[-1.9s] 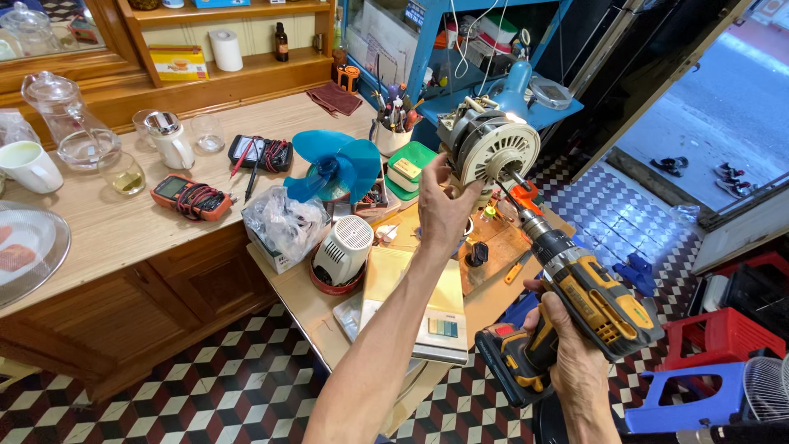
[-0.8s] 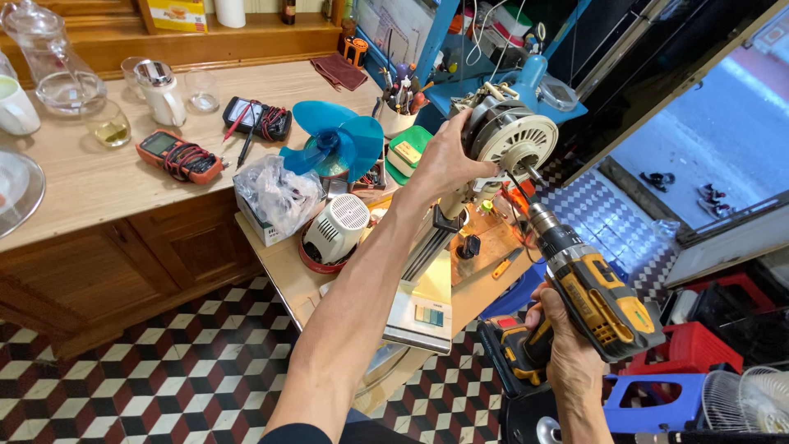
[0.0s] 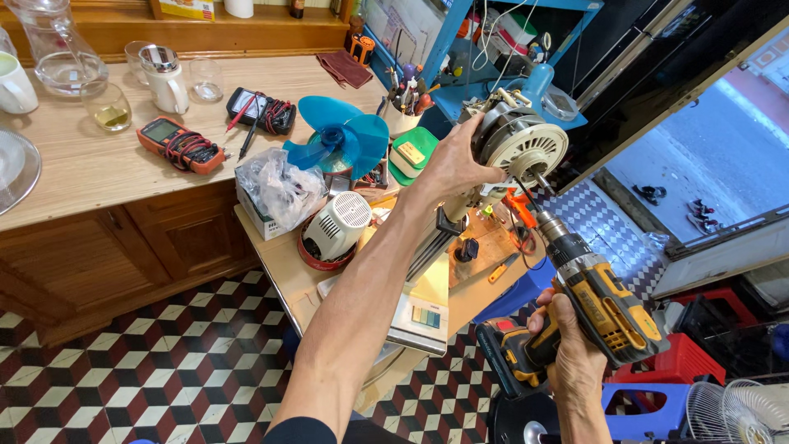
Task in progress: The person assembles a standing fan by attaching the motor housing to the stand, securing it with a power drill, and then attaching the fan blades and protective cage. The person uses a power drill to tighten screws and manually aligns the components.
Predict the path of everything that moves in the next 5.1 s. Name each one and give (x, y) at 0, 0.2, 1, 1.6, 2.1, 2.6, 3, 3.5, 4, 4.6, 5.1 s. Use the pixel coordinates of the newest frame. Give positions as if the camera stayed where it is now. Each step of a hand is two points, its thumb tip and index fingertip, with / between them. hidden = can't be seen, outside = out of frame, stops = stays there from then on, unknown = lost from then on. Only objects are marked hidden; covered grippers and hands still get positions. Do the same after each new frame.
yellow and black cordless drill: (602, 306) (601, 306) (601, 304) (591, 306) (565, 314) (584, 347) (578, 359) (547, 357) (538, 356) (537, 354) (589, 381)
cream fan stand with motor: (449, 224) (447, 225) (449, 224) (447, 226) (445, 230) (455, 237) (479, 244) (483, 250) (482, 254) (486, 255) (512, 262)
left hand: (499, 180)/(476, 112) (499, 180)/(477, 112) (500, 180)/(477, 112) (497, 185)/(475, 115) (494, 187)/(476, 118) (497, 203)/(482, 128) (508, 207)/(497, 146) (506, 213)/(500, 154) (504, 215)/(501, 158) (504, 214)/(505, 155) (536, 201)/(547, 158)
right hand: (558, 299)/(558, 286) (559, 300)/(556, 286) (556, 296)/(550, 289) (544, 301)/(545, 291) (525, 322)/(541, 306) (541, 346)/(558, 332) (531, 356)/(532, 354) (525, 368)/(537, 339) (528, 365)/(559, 319) (550, 359)/(563, 305) (545, 376)/(550, 367)

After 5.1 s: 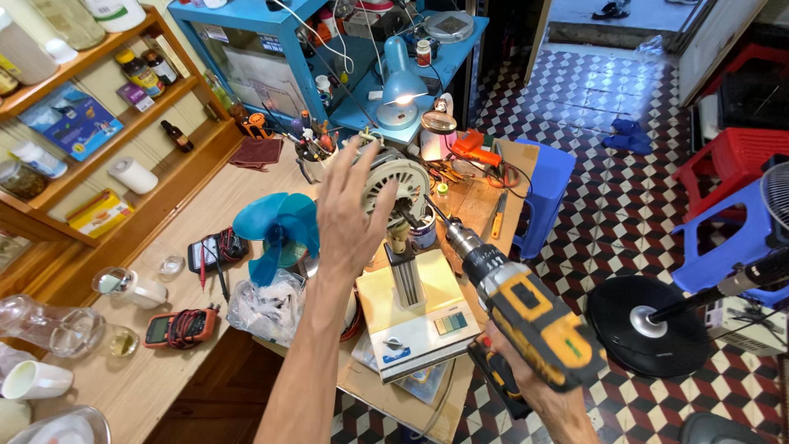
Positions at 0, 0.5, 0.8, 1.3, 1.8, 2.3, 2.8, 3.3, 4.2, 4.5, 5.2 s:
yellow and black cordless drill: (533, 314) (521, 304) (514, 304) (516, 312) (498, 318) (513, 308) (514, 307) (507, 313) (567, 343) (598, 334) (576, 273)
cream fan stand with motor: (402, 257) (411, 255) (408, 255) (404, 255) (406, 258) (403, 255) (399, 255) (402, 258) (397, 252) (429, 252) (437, 238)
left hand: (391, 189)/(371, 147) (407, 172)/(405, 155) (408, 170)/(407, 155) (409, 171)/(407, 158) (410, 174)/(407, 166) (412, 175)/(408, 165) (410, 174)/(407, 164) (411, 174)/(409, 163) (379, 247)/(372, 242) (421, 238)/(407, 244) (392, 232)/(417, 246)
right hand: (492, 334)/(496, 321) (478, 322)/(487, 309) (475, 331)/(477, 315) (476, 330)/(483, 323) (510, 323)/(502, 271) (499, 335)/(508, 311) (493, 333)/(505, 288) (496, 327)/(499, 270) (527, 358)/(529, 337) (546, 331)/(544, 311) (546, 295)/(543, 288)

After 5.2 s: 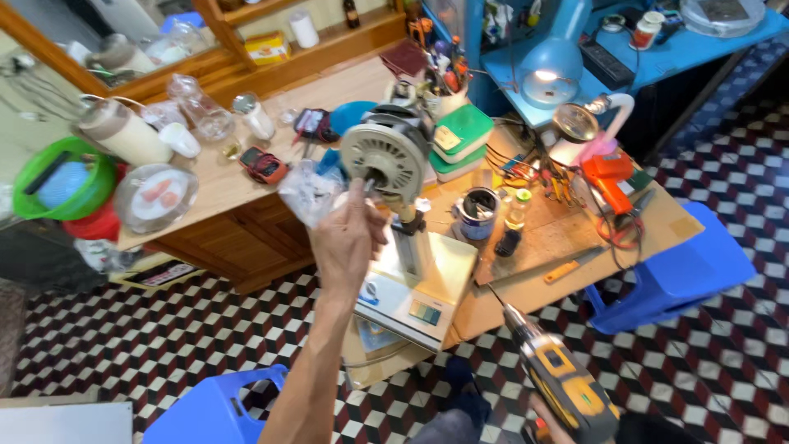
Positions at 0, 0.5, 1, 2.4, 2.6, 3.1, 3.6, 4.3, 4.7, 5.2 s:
yellow and black cordless drill: (561, 380) (587, 280) (568, 216) (530, 241) stops
cream fan stand with motor: (408, 226) (403, 201) (373, 222) (386, 198) (377, 204) (389, 208) (384, 215) (376, 222) (400, 235) (366, 223)
left hand: (356, 186)/(380, 219) (342, 194)/(346, 209) (434, 287)/(414, 278) (318, 206)/(276, 222) (288, 173)/(301, 180) (295, 165)/(315, 159) (287, 183)/(311, 178) (349, 256)/(336, 255) (406, 220)/(371, 248) (381, 224)/(348, 222)
right hand: (522, 371)/(528, 363) (561, 298)/(565, 280) (552, 226)/(547, 220) (455, 149)/(435, 147) (414, 80)/(381, 90) (442, 121)/(387, 85) (420, 157)/(391, 92) (404, 180)/(376, 151) (395, 203)/(383, 193) (322, 155)/(317, 145)

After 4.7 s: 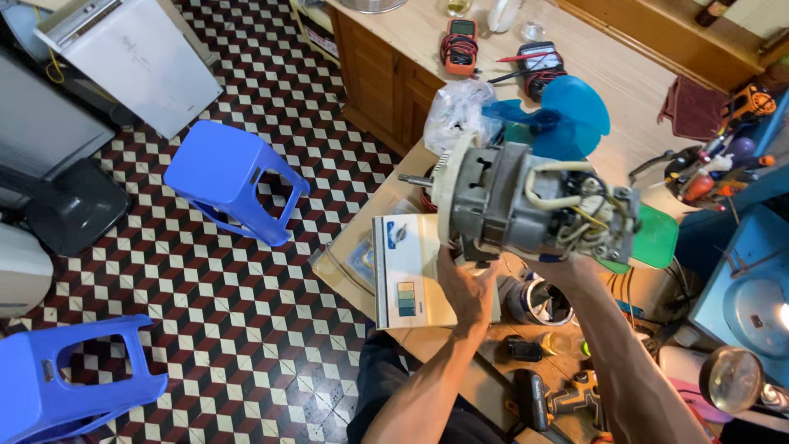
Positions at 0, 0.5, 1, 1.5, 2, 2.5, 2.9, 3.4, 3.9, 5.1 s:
cream fan stand with motor: (478, 257) (461, 227) (464, 246) (444, 261) (459, 264) (458, 255) stops
left hand: (496, 259)/(444, 242) (470, 258)/(450, 216) (445, 263)/(456, 233) (441, 244)/(443, 252) (463, 248)/(453, 256) (461, 247)/(445, 250) (467, 248)/(465, 233) (477, 223)/(480, 205) (478, 234)/(483, 215) (480, 205)/(497, 239)
right hand: (506, 243)/(509, 223) (502, 154)/(510, 137) (559, 208)/(562, 200) (524, 270)/(520, 271) (528, 284)/(519, 285) (524, 266)/(518, 277) (510, 293)/(509, 294) (482, 286)/(478, 281) (495, 279)/(492, 277) (540, 349)/(562, 329)

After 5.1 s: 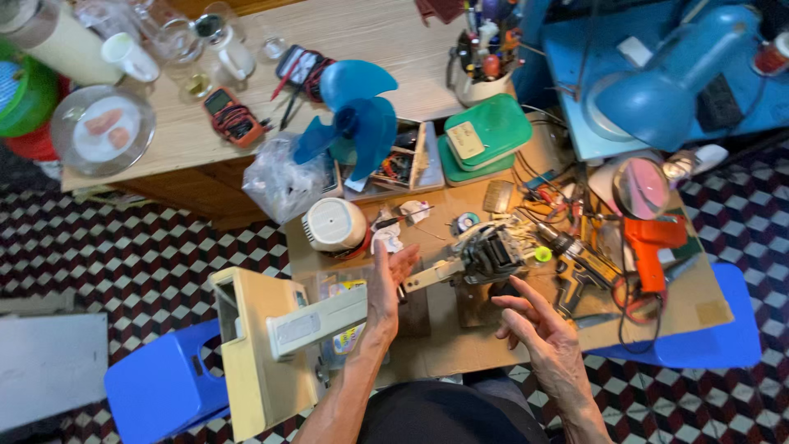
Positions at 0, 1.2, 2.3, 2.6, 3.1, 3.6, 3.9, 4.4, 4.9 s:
white vented motor cover: (334, 224) (334, 224) (343, 220) (321, 218) (246, 218) (344, 199) (377, 199) (454, 197) (550, 208)
left hand: (376, 248)/(414, 249) (350, 272)/(350, 266) (357, 249)/(324, 204) (299, 220)/(270, 195) (184, 231)/(185, 216) (286, 201)/(268, 187) (317, 198)/(293, 174) (418, 204)/(356, 175) (544, 218)/(481, 180)
right hand: (513, 317)/(514, 281) (412, 320)/(411, 302) (430, 326)/(432, 304) (448, 333)/(449, 312) (460, 338)/(460, 319) (462, 340)/(462, 320) (529, 329)/(536, 307) (650, 286)/(645, 271) (642, 282)/(629, 268)

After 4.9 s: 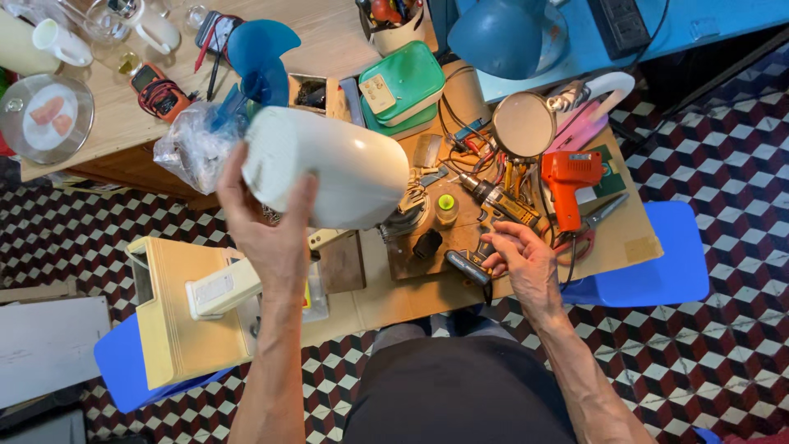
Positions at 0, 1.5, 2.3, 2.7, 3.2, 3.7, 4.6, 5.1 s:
cream fan stand with motor: (313, 244) (313, 244) (310, 250) (311, 250) (311, 251) (317, 257) (319, 260) (324, 266)
white vented motor cover: (327, 169) (389, 188) (353, 207) (347, 203) (341, 199) (345, 198) (358, 196) (370, 196)
left hand: (311, 180)/(239, 146) (419, 217)/(375, 167) (381, 245)/(385, 238) (379, 244)/(384, 234) (375, 241)/(386, 233) (377, 244)/(387, 239) (378, 247)/(387, 244) (385, 248)/(391, 244)
right hand: (499, 237)/(496, 223) (487, 229)/(485, 219) (377, 237)/(347, 173) (374, 236)/(342, 169) (370, 236)/(339, 168) (380, 237)/(343, 160) (388, 237)/(379, 150) (396, 243)/(392, 154)

